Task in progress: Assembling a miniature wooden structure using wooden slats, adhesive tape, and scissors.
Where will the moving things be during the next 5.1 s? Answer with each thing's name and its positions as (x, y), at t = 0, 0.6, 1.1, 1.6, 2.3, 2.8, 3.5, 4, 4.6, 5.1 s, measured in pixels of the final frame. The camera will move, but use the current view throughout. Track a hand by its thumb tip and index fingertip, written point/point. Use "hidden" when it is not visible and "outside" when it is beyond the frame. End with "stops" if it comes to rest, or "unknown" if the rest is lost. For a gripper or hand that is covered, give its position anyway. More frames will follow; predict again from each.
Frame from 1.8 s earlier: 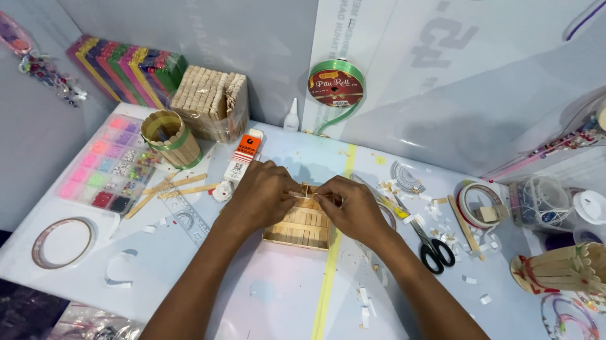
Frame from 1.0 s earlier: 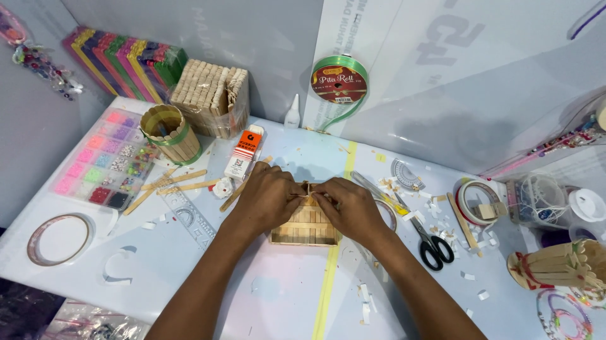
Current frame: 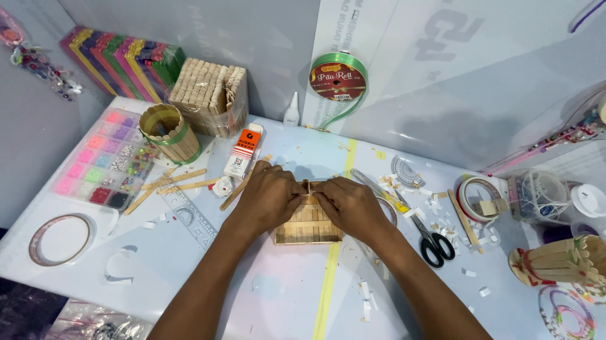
left hand: (299, 200)/(305, 194) (297, 200)/(303, 195) (298, 200)/(303, 196) (298, 199)/(302, 197) (299, 201)/(302, 197) (299, 204)/(301, 197) (300, 203)/(302, 196) (297, 201)/(302, 196) (298, 201)/(299, 200) (290, 200)/(299, 162)
right hand: (319, 193)/(316, 192) (317, 194)/(315, 191) (318, 194)/(315, 191) (318, 195)/(314, 191) (317, 196)/(313, 194) (315, 196)/(312, 193) (315, 194)/(309, 191) (327, 190)/(321, 185) (338, 180)/(329, 173) (346, 185)/(337, 174)

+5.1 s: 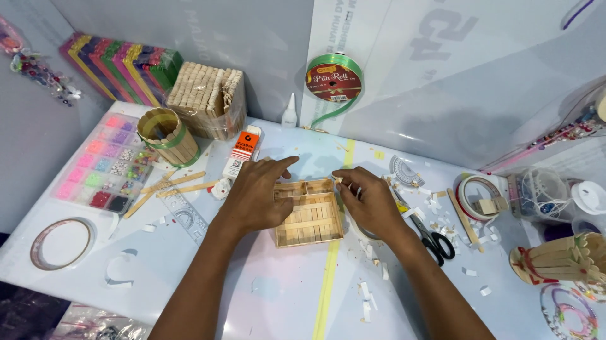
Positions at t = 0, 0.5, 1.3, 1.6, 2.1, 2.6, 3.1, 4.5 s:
left hand: (287, 201)/(296, 163) (289, 201)/(300, 163) (292, 198)/(294, 197) (292, 199)/(294, 195) (293, 206)/(303, 177) (293, 207)/(300, 176) (294, 206)/(301, 172) (309, 185)/(304, 178)
right hand: (343, 186)/(334, 174) (353, 189)/(349, 182) (308, 194)/(313, 205) (307, 195)/(311, 203) (317, 193)/(317, 194) stops

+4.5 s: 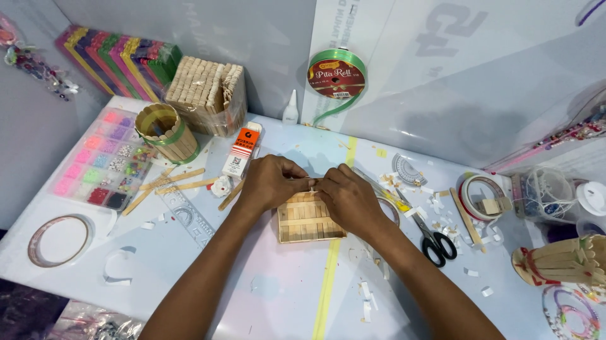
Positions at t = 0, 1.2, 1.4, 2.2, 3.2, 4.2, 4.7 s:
wooden slat tray: (310, 214) (311, 216) (312, 216) (313, 218) (327, 219) stops
small wooden slat panel: (311, 191) (311, 190) (312, 190) (313, 190) (335, 185) (345, 196) (339, 200)
left hand: (311, 183)/(306, 176) (308, 186)/(304, 178) (309, 185)/(304, 178) (308, 185)/(304, 178) (311, 144)/(312, 135) (338, 195)/(337, 201) (339, 203)/(339, 200)
right hand: (321, 192)/(320, 192) (322, 192)/(321, 192) (323, 191)/(321, 192) (325, 192)/(323, 192) (354, 189)/(346, 181) (356, 204)/(360, 180) (347, 208)/(350, 191)

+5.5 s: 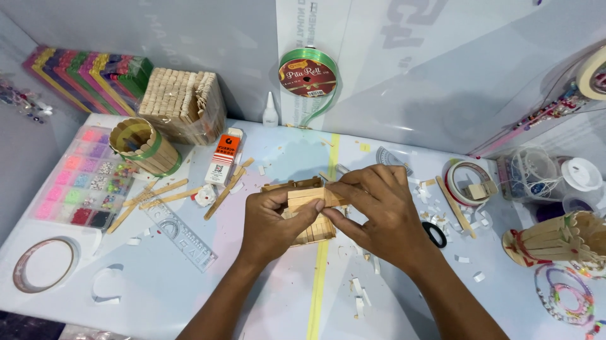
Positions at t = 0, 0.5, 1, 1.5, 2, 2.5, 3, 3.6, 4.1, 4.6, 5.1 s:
small wooden slat panel: (316, 198) (312, 198) (310, 198) (309, 197) (309, 197) (309, 197) (309, 197) (308, 196) (313, 189) (304, 191) (307, 191)
left hand: (315, 207)/(313, 198) (320, 204)/(316, 192) (322, 201)/(317, 190) (321, 201)/(315, 191) (321, 202)/(316, 193) (321, 201)/(316, 193) (321, 202)/(314, 194) (319, 200)/(313, 194) (313, 196)/(308, 188) (311, 196)/(308, 192) (301, 184)/(313, 196)

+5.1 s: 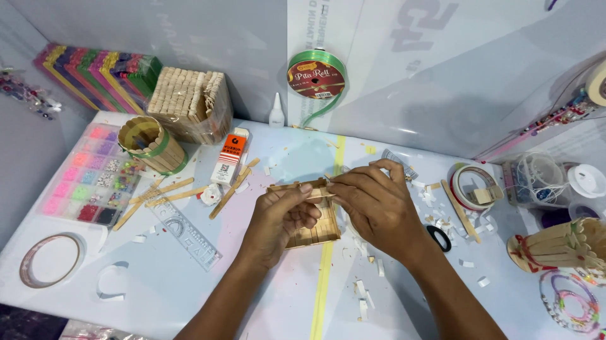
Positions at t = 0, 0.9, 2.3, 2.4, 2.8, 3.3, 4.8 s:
small wooden slat panel: (314, 192) (297, 175) (311, 180) (311, 180) (316, 187) (323, 191) (354, 223)
yellow utility knife: hidden (374, 188) (379, 182) (372, 191) (369, 204) (364, 204) (405, 222)
left hand: (309, 185)/(320, 197) (296, 183)/(297, 175) (308, 189)/(305, 180) (309, 188)/(306, 176) (314, 194)/(310, 179) (321, 199)/(317, 183) (346, 230)/(347, 223)
right hand: (334, 195)/(327, 191) (409, 201)/(404, 195) (390, 187)/(374, 173) (387, 209)/(374, 181) (384, 217)/(373, 199) (382, 221)/(371, 207) (374, 222)/(372, 216)

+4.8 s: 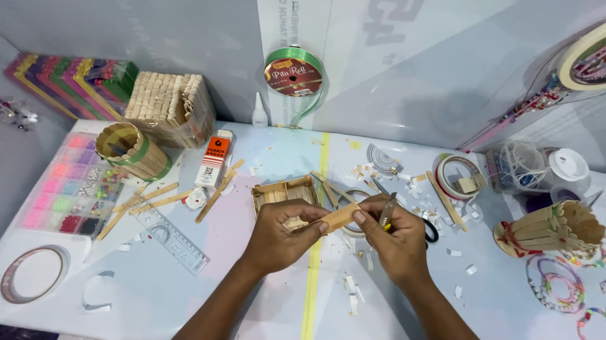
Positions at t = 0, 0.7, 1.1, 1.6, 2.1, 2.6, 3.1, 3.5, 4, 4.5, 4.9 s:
small wooden slat panel: (337, 218) (317, 196) (318, 196) (319, 197) (319, 196) (319, 199) (318, 198) (320, 198) stops
yellow utility knife: (387, 213) (343, 218) (343, 220) (343, 221) (341, 220) (339, 220) (338, 221) (336, 219) (337, 219) (341, 224) (342, 219)
left hand: (328, 225)/(330, 218) (309, 201)/(310, 191) (310, 201)/(312, 189) (310, 203)/(312, 190) (311, 203)/(313, 188) (315, 207)/(313, 192) (316, 207)/(314, 192) (318, 206)/(316, 192) (320, 208)/(317, 189) (323, 217)/(317, 190) (324, 215)/(321, 207)
right hand: (357, 215)/(356, 209) (354, 227)/(344, 219) (348, 231)/(337, 211) (345, 231)/(335, 211) (344, 231)/(333, 208) (340, 231)/(332, 203) (339, 231)/(330, 203) (337, 230)/(329, 203) (340, 230)/(335, 202) (345, 234)/(336, 212) (345, 230)/(338, 207)

